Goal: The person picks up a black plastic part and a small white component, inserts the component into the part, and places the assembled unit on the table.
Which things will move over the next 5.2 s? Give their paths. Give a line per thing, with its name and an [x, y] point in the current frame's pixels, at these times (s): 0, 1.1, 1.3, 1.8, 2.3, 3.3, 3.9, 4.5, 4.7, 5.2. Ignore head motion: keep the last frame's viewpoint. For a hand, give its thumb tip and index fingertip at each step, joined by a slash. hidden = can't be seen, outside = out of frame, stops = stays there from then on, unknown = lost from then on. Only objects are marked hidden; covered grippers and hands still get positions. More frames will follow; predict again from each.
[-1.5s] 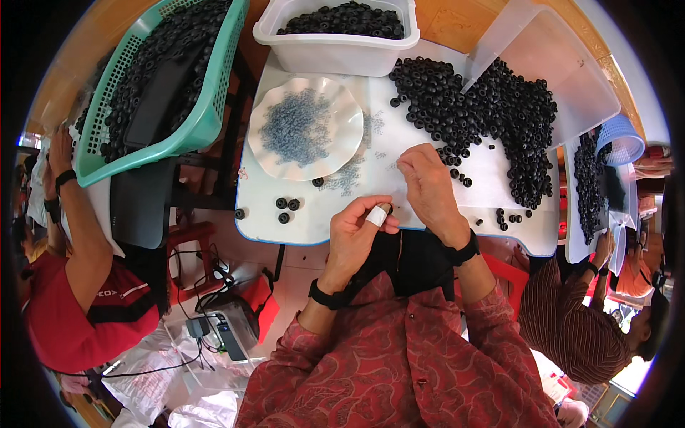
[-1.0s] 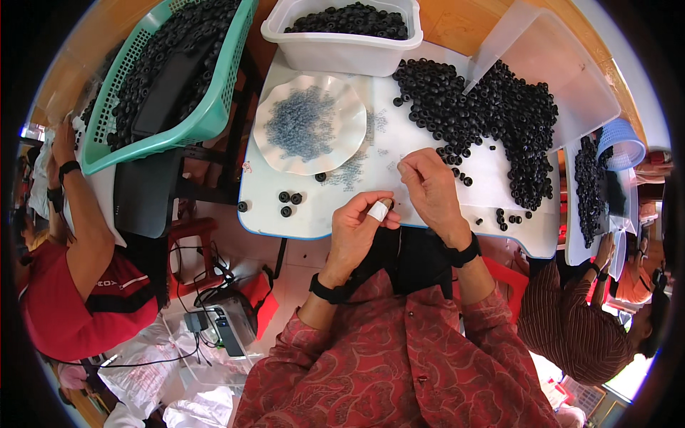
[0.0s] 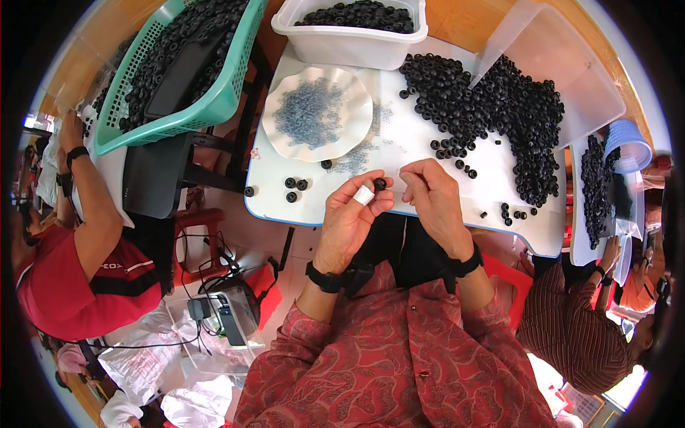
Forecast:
round black plastic cap: [380, 184] [403, 206] [406, 204] [409, 208] [409, 200] [414, 192] [430, 200] [437, 204] stops
small black plastic plunger: [467, 168] [467, 168] [467, 168] [467, 168] [467, 168] [463, 173] [449, 199] stops
tiny silvery spring: [400, 175] [407, 204] [413, 204] [416, 207] [418, 199] hidden hidden hidden hidden hidden
left hand: [368, 184]/[380, 172] [396, 204]/[407, 192] [397, 203]/[409, 194] [403, 207]/[413, 196] [403, 198]/[412, 189] [407, 194]/[416, 180] [421, 198]/[433, 187] [427, 201]/[438, 192] stops
right hand: [407, 176]/[407, 174] [414, 205]/[417, 205] [418, 201]/[417, 204] [422, 205]/[422, 208] [425, 204]/[425, 205] [463, 179]/[465, 172] [450, 204]/[447, 193] [448, 210]/[449, 198] stops

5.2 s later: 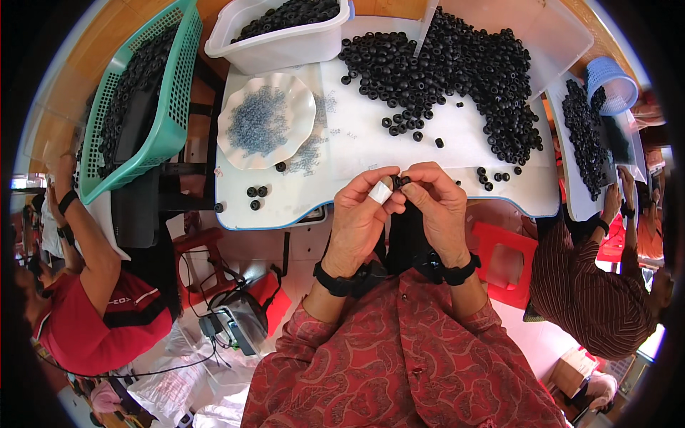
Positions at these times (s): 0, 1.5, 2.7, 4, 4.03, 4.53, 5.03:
round black plastic cap: [395, 182] [390, 187] [381, 193] [378, 202] [378, 202] [377, 208] [358, 189]
small black plastic plunger: [405, 181] [400, 186] [388, 192] [383, 200] [382, 200] [379, 205] [362, 189]
left hand: [384, 184]/[394, 169] [381, 186]/[391, 172] [373, 194]/[380, 181] [369, 203]/[378, 191] [369, 203]/[377, 191] [370, 208]/[378, 198] [350, 193]/[355, 181]
right hand: [407, 187]/[405, 176] [405, 193]/[405, 183] [395, 197]/[392, 187] [389, 205]/[389, 199] [389, 205]/[389, 200] [387, 210]/[387, 210] [367, 194]/[365, 190]

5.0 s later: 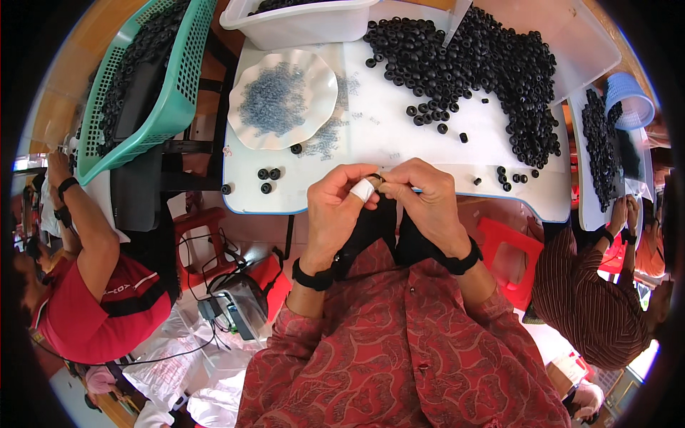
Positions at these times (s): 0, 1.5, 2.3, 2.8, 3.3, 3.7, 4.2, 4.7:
round black plastic cap: [377, 179] [366, 178] [364, 153] hidden hidden hidden hidden hidden
left hand: [367, 181]/[374, 169] [355, 180]/[363, 170] [353, 157]/[362, 146] [356, 160]/[368, 146] unknown
right hand: [386, 185]/[385, 180] [373, 183]/[372, 178] [369, 154]/[371, 152] [377, 153]/[375, 153] [354, 163]/[339, 141] [356, 158]/[342, 152] [350, 159]/[339, 154] [344, 166]/[338, 157]

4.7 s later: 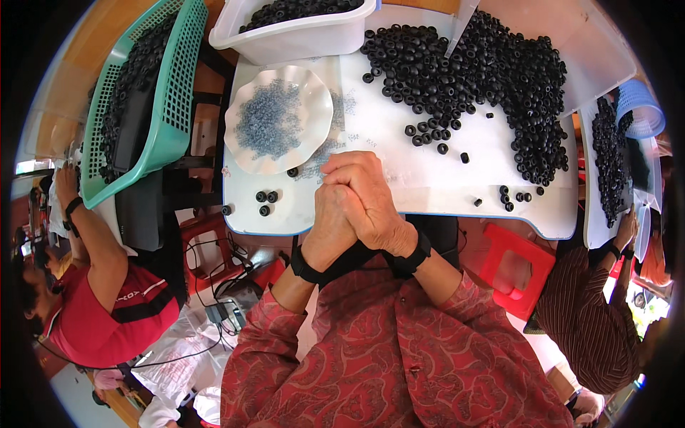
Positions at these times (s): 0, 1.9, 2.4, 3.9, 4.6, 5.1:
right hand: [338, 192]/[333, 184] [341, 196]/[335, 183] [392, 181]/[382, 168] [377, 177]/[376, 171] [376, 179]/[371, 169] [372, 197]/[370, 186]

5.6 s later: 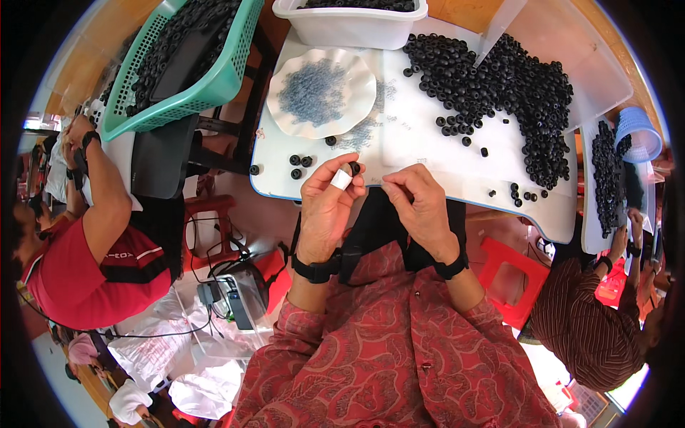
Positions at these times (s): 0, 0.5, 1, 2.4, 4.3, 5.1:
round black plastic cap: [354, 168] [351, 172] [365, 176] [384, 181] [393, 183] [390, 182]
tiny silvery spring: hidden [376, 183] [383, 180] [390, 175] hidden hidden
left hand: [347, 170]/[354, 154] [343, 174]/[350, 159] [356, 177]/[366, 161] [375, 183]/[386, 169] stops
right hand: [388, 186]/[389, 177] [382, 186]/[382, 178] [391, 182]/[395, 177] [398, 184]/[397, 177] [408, 191]/[406, 185] [406, 190]/[404, 182]

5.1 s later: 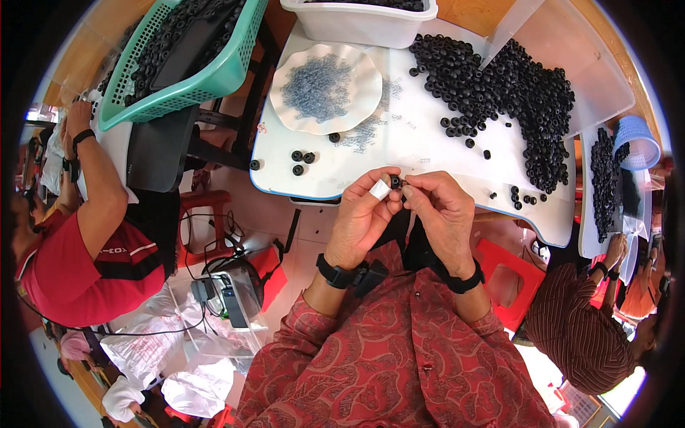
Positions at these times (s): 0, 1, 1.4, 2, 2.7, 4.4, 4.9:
left hand: [383, 183]/[394, 170] [383, 181]/[393, 169] [389, 183]/[396, 170] [391, 188]/[397, 177] [391, 185]/[397, 175] [413, 179]/[410, 159] [409, 183]/[407, 167]
right hand: [411, 190]/[409, 181] [406, 188]/[404, 180] [408, 189]/[407, 183] [409, 195]/[411, 193] [410, 193]/[407, 183] [390, 159]/[376, 150] [398, 165]/[387, 168]

